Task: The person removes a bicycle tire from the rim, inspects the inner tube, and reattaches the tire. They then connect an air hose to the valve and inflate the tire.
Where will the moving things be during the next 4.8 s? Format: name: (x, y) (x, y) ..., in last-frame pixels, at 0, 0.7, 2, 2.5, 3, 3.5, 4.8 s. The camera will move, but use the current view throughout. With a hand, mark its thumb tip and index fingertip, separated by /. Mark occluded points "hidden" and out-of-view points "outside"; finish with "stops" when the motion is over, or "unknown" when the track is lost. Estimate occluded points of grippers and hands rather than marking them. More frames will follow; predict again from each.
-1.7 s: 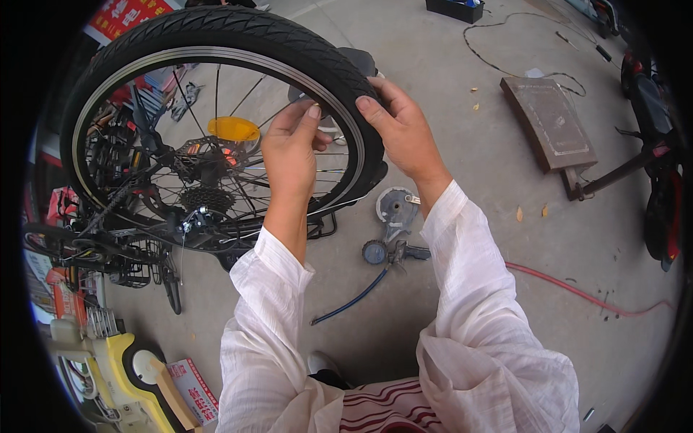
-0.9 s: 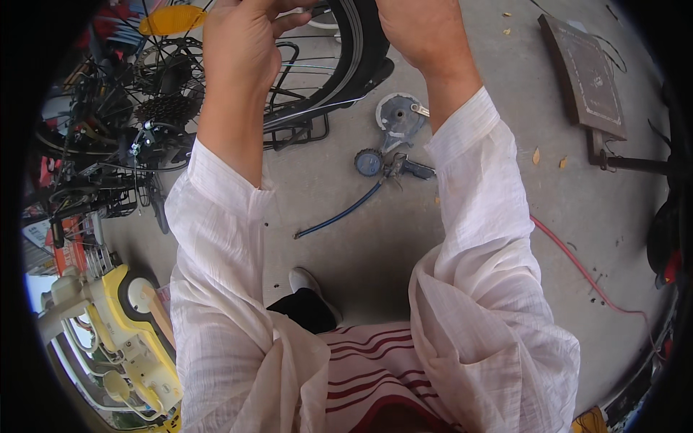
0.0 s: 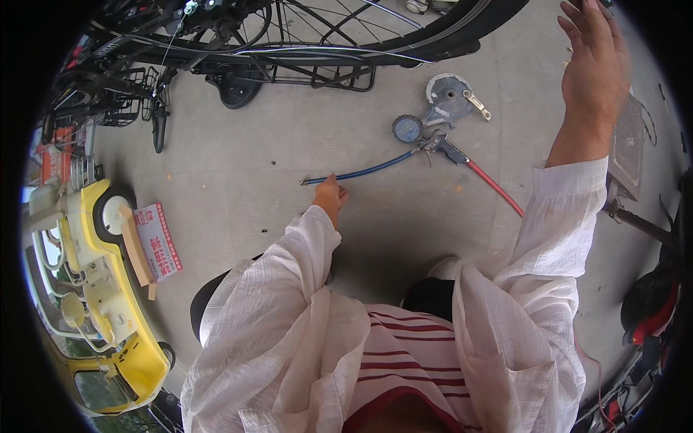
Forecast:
tire inflator with gauge and blue and red hoses: (417, 141) (420, 169) (426, 51) (429, 47) (428, 49) (436, 47) (423, 97)
bicycle wheel with black tire and yellow reflector: (336, 16) outside outside outside outside outside outside
left hand: (333, 171)/(336, 179) (395, 54)/(386, 36) outside outside outside outside outside

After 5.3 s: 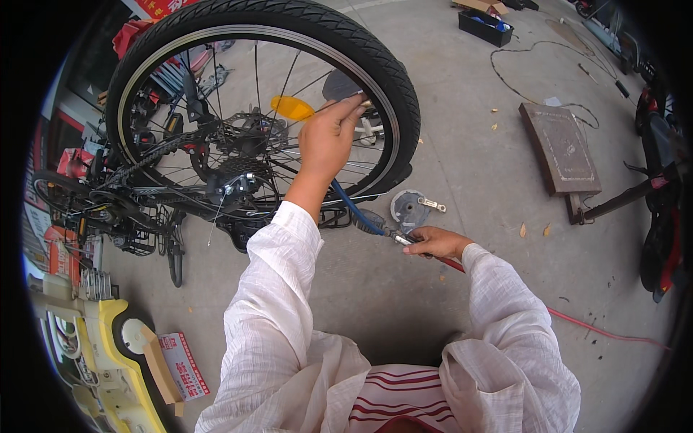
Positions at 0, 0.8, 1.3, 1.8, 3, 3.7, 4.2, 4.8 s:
tire inflator with gauge and blue and red hoses: (376, 225) (376, 227) (374, 235) (372, 240) (373, 239) (380, 234) (383, 231) (391, 210)
left hand: (359, 109)/(359, 97) (359, 111)/(352, 96) (371, 109)/(365, 100) (377, 116)/(372, 111) (379, 119)/(374, 114) (361, 124)/(356, 112) (358, 132)/(358, 130) (358, 127)/(362, 126)
right hand: (403, 250)/(412, 252) (403, 252)/(412, 254) (402, 257)/(412, 258) (402, 261)/(413, 260) (404, 261)/(411, 258) (406, 260)/(416, 257) (409, 245)/(419, 239) (402, 122)/(403, 109)

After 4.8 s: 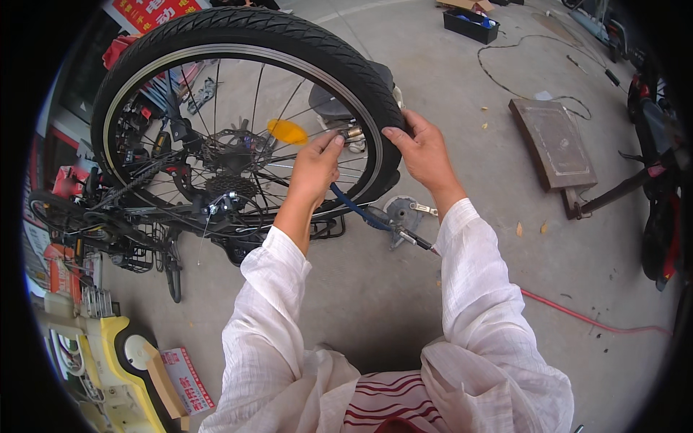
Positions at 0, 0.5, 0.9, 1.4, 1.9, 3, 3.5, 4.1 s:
tire inflator with gauge and blue and red hoses: (380, 220) (382, 217) (389, 219) (384, 222) (380, 236) stops
left hand: (341, 137)/(346, 136) (350, 132)/(345, 120) (357, 132)/(351, 126) (358, 133)/(351, 128) (358, 131)/(351, 126) (363, 137)/(355, 132) (357, 138)/(355, 129) (349, 136)/(349, 129)
right hand: (386, 130)/(386, 116) (384, 131)/(387, 115) (383, 134)/(388, 117) (405, 240)/(416, 234) (403, 258)/(411, 256) stops

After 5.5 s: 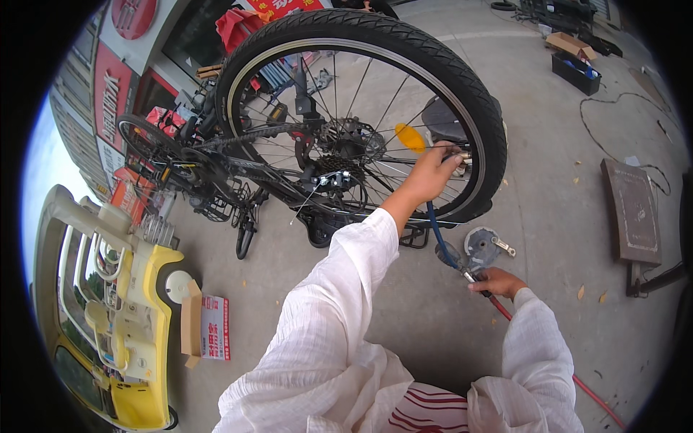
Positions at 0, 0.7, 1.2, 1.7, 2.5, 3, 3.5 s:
tire inflator with gauge and blue and red hoses: (450, 258) (450, 258) (450, 258) (450, 258) (447, 260) (461, 241) (450, 244)
right hand: (469, 287)/(478, 291) (470, 287)/(478, 289) (469, 288)/(477, 288) (468, 284)/(476, 289) (467, 286)/(475, 291) (508, 182)/(518, 174) (479, 117)/(491, 102)

